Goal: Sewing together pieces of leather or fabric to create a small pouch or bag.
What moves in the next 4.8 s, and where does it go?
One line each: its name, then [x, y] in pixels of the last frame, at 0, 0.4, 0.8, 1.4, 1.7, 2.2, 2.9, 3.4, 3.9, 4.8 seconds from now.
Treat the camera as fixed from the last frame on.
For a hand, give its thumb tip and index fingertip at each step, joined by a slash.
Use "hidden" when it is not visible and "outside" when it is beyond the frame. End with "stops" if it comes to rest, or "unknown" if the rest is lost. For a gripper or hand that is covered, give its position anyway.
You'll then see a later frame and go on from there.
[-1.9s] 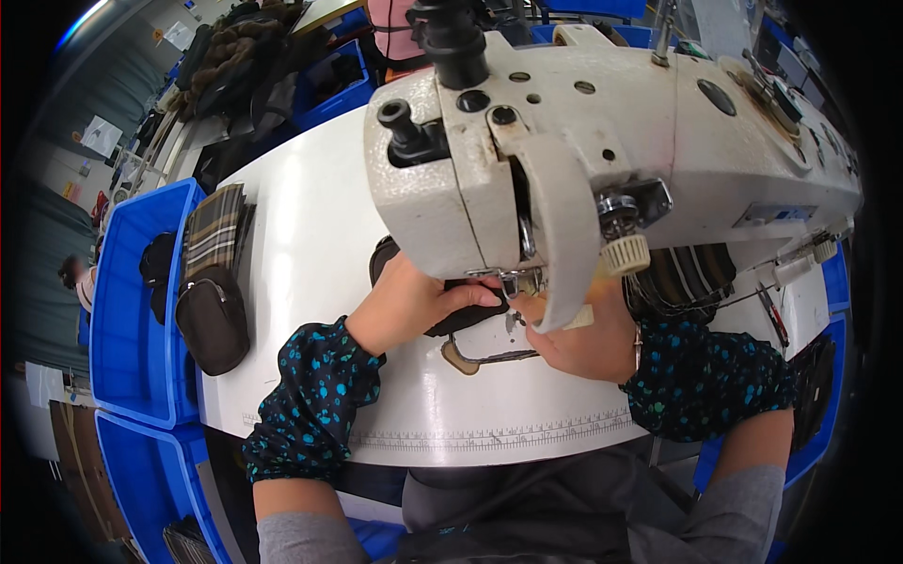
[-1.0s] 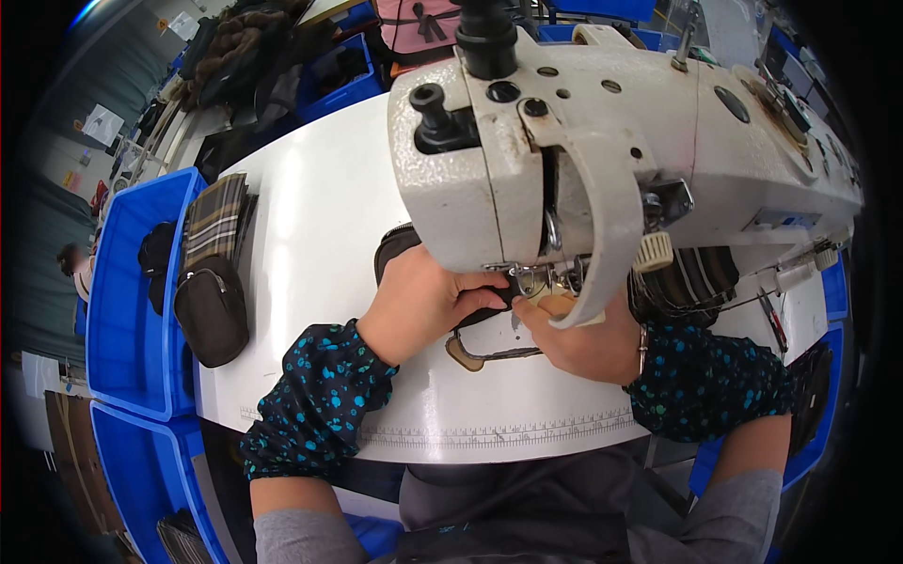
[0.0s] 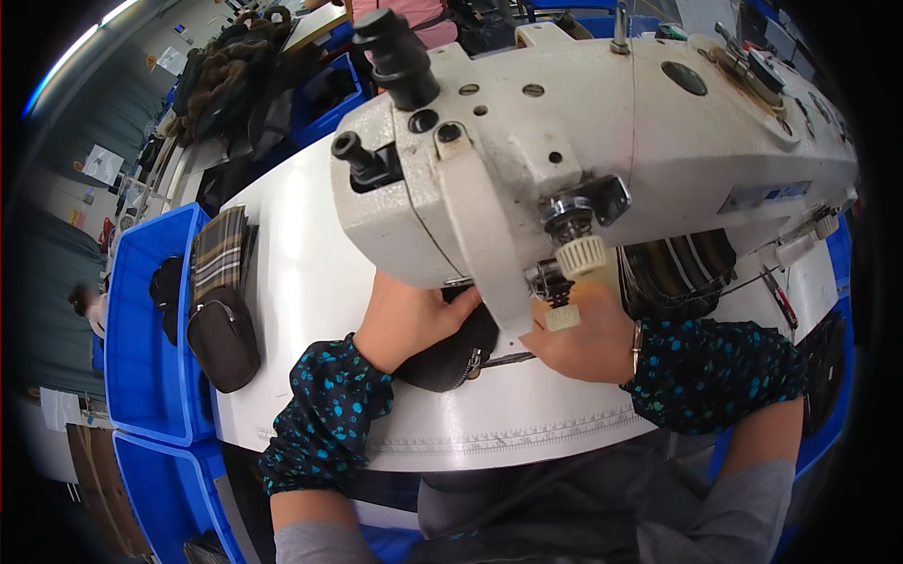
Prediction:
dark zippered pouch with plaid panel: [446, 344] [448, 357] [450, 363] [469, 349] [473, 344] [469, 335] [472, 337] [476, 336] [476, 335] [453, 328]
left hand: [477, 297]/[475, 261] [479, 290]/[472, 265] [477, 299]/[464, 268] [446, 349]/[470, 312] [467, 358]/[493, 322] [470, 375]/[492, 336] [480, 350]/[485, 312] [446, 328]/[472, 305] [465, 342]/[489, 316] [467, 335]/[492, 316]
right hand: [526, 332]/[510, 315] [527, 342]/[525, 331] [529, 341]/[530, 338] [524, 381]/[520, 363] [512, 384]/[514, 363] [524, 406]/[530, 391] [527, 377]/[533, 360] [528, 362]/[522, 340] [529, 364]/[533, 346] [526, 371]/[522, 354]

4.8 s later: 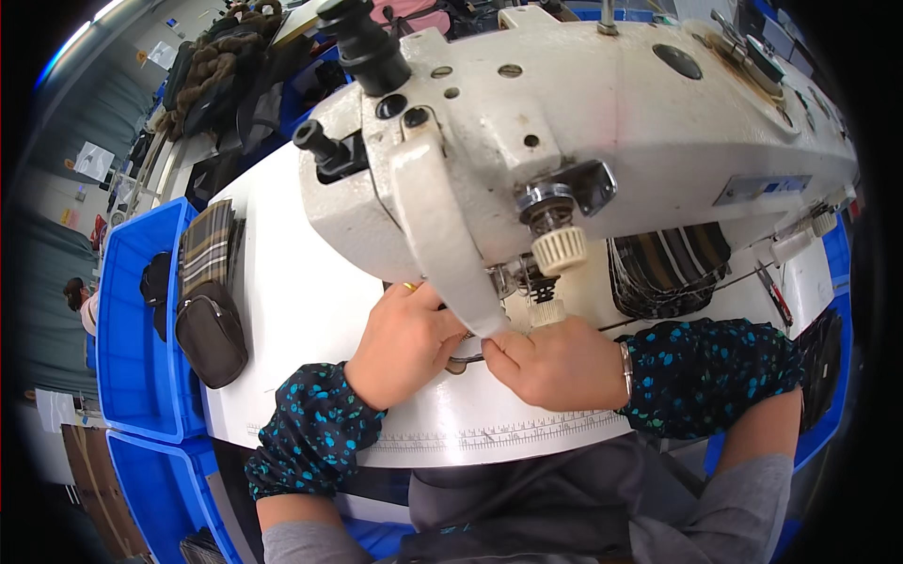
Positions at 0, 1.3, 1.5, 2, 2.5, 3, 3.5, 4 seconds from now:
dark zippered pouch with plaid panel: [440, 321] [423, 315] [424, 314] [417, 314] [435, 332] [457, 339] [450, 327] [450, 318]
left hand: [455, 329]/[479, 309] [448, 308]/[464, 291] [453, 313]/[466, 297] [453, 317]/[467, 306] [425, 299]/[434, 279] [447, 333]/[472, 311] [453, 350]/[476, 327] [461, 350]/[489, 329]
right hand: [515, 365]/[511, 348] [515, 341]/[514, 334] [520, 340]/[521, 336] [512, 345]/[519, 341] [520, 337]/[525, 334] [514, 342]/[521, 336] [515, 384]/[513, 364] [518, 388]/[524, 365]

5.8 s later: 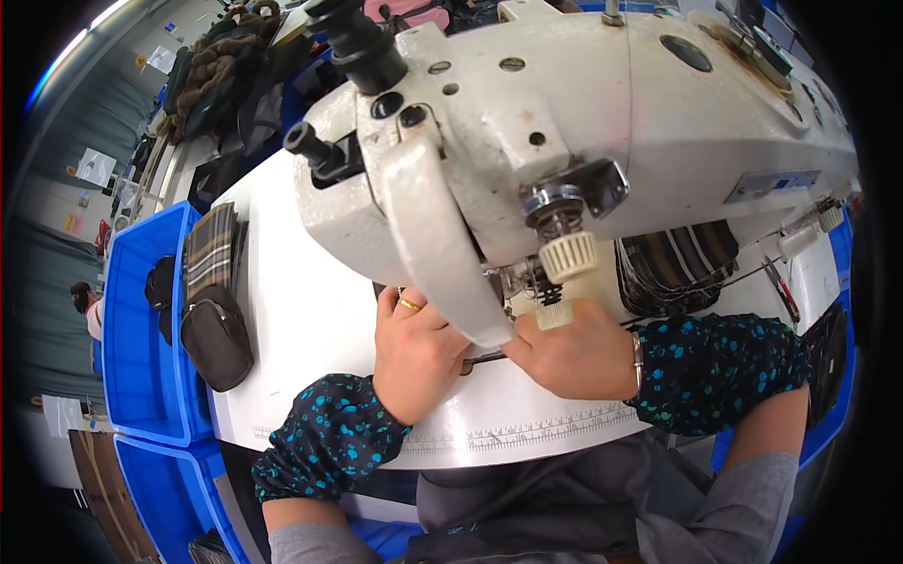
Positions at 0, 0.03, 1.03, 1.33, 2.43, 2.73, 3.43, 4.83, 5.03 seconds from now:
dark zippered pouch with plaid panel: [430, 317] [430, 318] [417, 317] [450, 356] [466, 361] [457, 356] [438, 350] hidden hidden
brown plaid fabric panel: [677, 258] [677, 258] [677, 258] [677, 258] [677, 258] [677, 258] [677, 258] [615, 309] [494, 367]
left hand: [456, 330]/[484, 310] [456, 329]/[484, 309] [461, 318]/[475, 302] [459, 311]/[468, 300] [475, 319]/[462, 294] [465, 316]/[443, 294] [414, 281]/[402, 268] [439, 282]/[427, 262] [414, 277]/[404, 256]
right hand: [524, 353]/[529, 346] [524, 353]/[529, 345] [518, 326]/[525, 320] [526, 326]/[535, 321] [518, 360]/[511, 338] [523, 360]/[526, 346] [515, 355]/[517, 346] [627, 354]/[649, 344] [528, 407]/[527, 388]

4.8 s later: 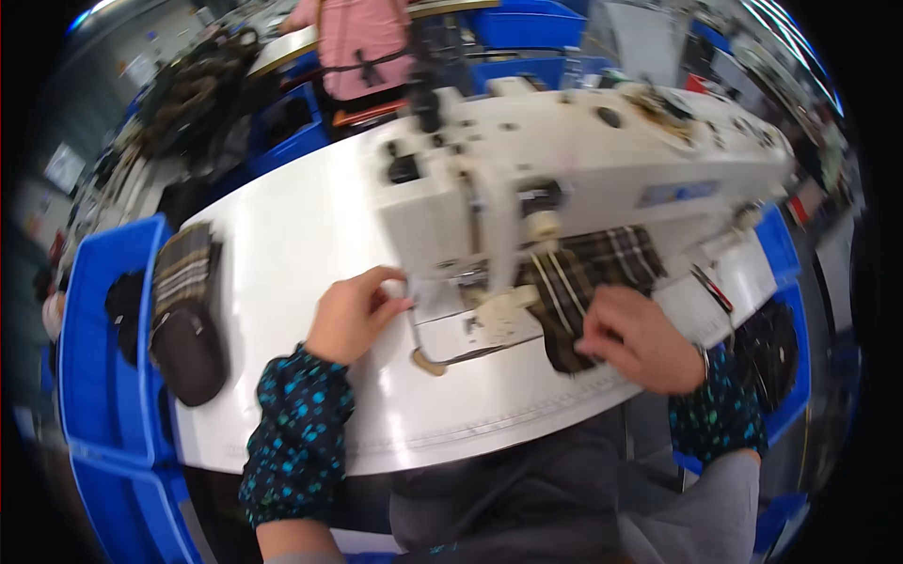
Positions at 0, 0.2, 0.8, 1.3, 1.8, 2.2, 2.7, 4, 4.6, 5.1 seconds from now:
brown plaid fabric panel: [567, 310] [467, 369] [429, 343] [435, 343] [435, 343] [435, 343] [435, 343] hidden hidden hidden
dark brown zippered pouch piece: [188, 354] [188, 354] [185, 355] [417, 453] [467, 496] [486, 502] [476, 464] [422, 384] [425, 389] [426, 395]
left hand: [408, 303]/[397, 286] [387, 298]/[377, 280] [150, 341]/[141, 344] [392, 440]/[393, 410] [457, 484]/[465, 478] [451, 528]/[461, 512] [403, 474]/[424, 419] [435, 335]/[435, 329] [442, 337]/[434, 318] [435, 329]/[433, 315]
right hand: [580, 350]/[599, 340] [497, 408]/[495, 389] [464, 383]/[443, 356] [464, 417]/[445, 440] [477, 480]/[495, 474] [497, 506]/[514, 490] [456, 402]/[477, 406] [488, 373]/[479, 355] [497, 394]/[498, 381] [493, 388]/[483, 373]

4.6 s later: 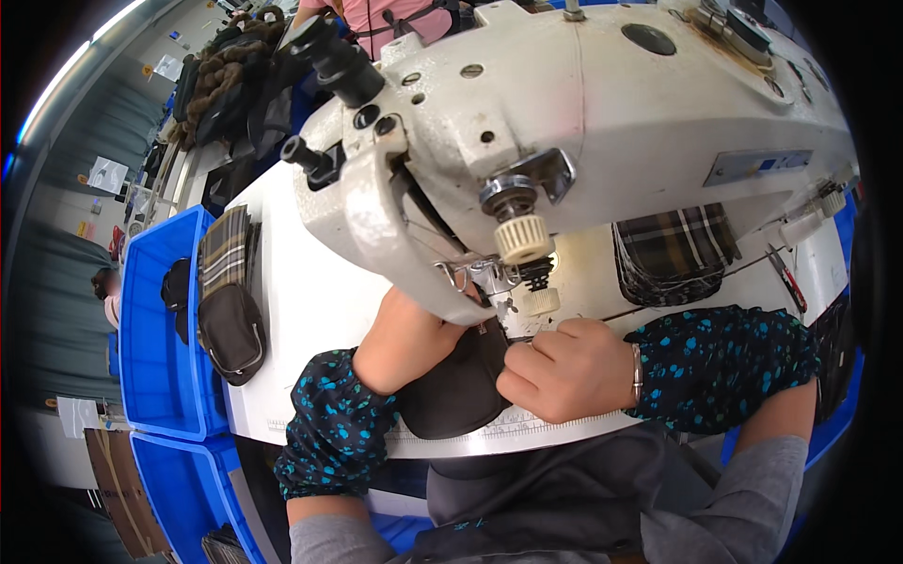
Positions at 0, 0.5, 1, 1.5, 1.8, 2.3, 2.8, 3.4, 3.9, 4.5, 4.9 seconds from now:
dark brown zippered pouch piece: [451, 375] [455, 380] [456, 378] [452, 329] [455, 318] [459, 302] [444, 288] [448, 307] [445, 308] [478, 296] [481, 282]
left hand: [477, 315]/[468, 295] [470, 307]/[467, 292] [470, 303]/[457, 281] [471, 249]/[479, 225] [470, 249]/[474, 227] [478, 320]/[465, 285] [465, 318]/[473, 302] [476, 339]/[470, 291] [479, 324]/[479, 302] [473, 300]/[476, 284] [474, 289]/[470, 269]
right hand: [531, 383]/[532, 370] [529, 375]/[519, 358] [532, 377]/[521, 354] [530, 333]/[511, 307] [533, 320]/[505, 294] [520, 303]/[516, 283] [517, 310]/[528, 303] [526, 316]/[513, 302] [526, 341]/[529, 335] [530, 329]/[536, 326] [517, 321]/[521, 303]

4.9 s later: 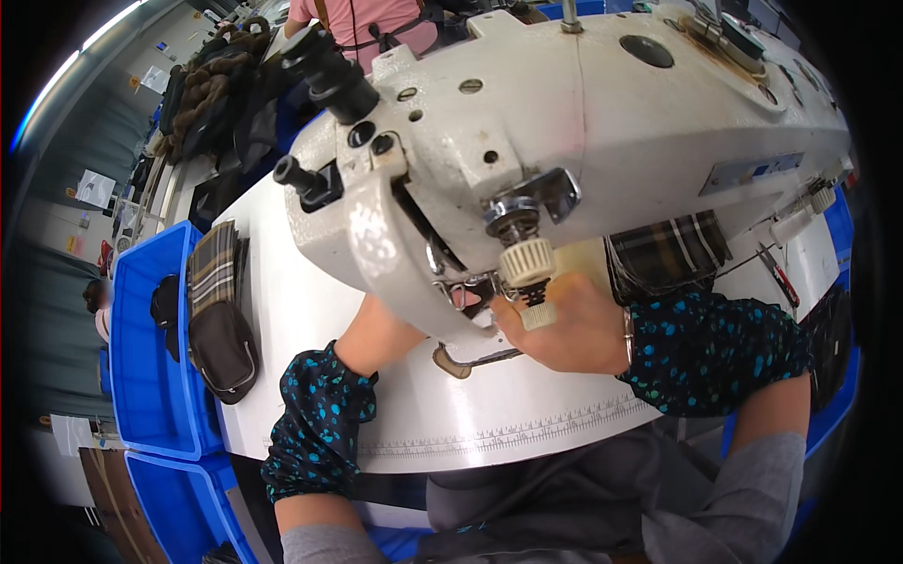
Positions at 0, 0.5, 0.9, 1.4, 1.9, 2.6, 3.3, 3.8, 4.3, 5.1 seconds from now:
dark brown zippered pouch piece: [473, 293] [446, 308] [436, 298] [424, 305] [443, 350] [442, 341] [435, 320] [429, 309] stops
left hand: [465, 301]/[461, 280] [466, 305]/[466, 275] [469, 304]/[467, 281] [470, 289]/[461, 261] [463, 288]/[454, 267] [474, 370]/[482, 327] [474, 331]/[471, 298] [458, 334]/[462, 296] [464, 326]/[464, 303] [473, 325]/[472, 304]
right hand: [510, 331]/[513, 313] [522, 312]/[529, 312] [517, 319]/[506, 310] [524, 324]/[499, 306] [531, 339]/[533, 330] [527, 359]/[512, 339] [511, 327]/[519, 325] [503, 299]/[497, 294] [515, 311]/[497, 305] [516, 328]/[514, 325]

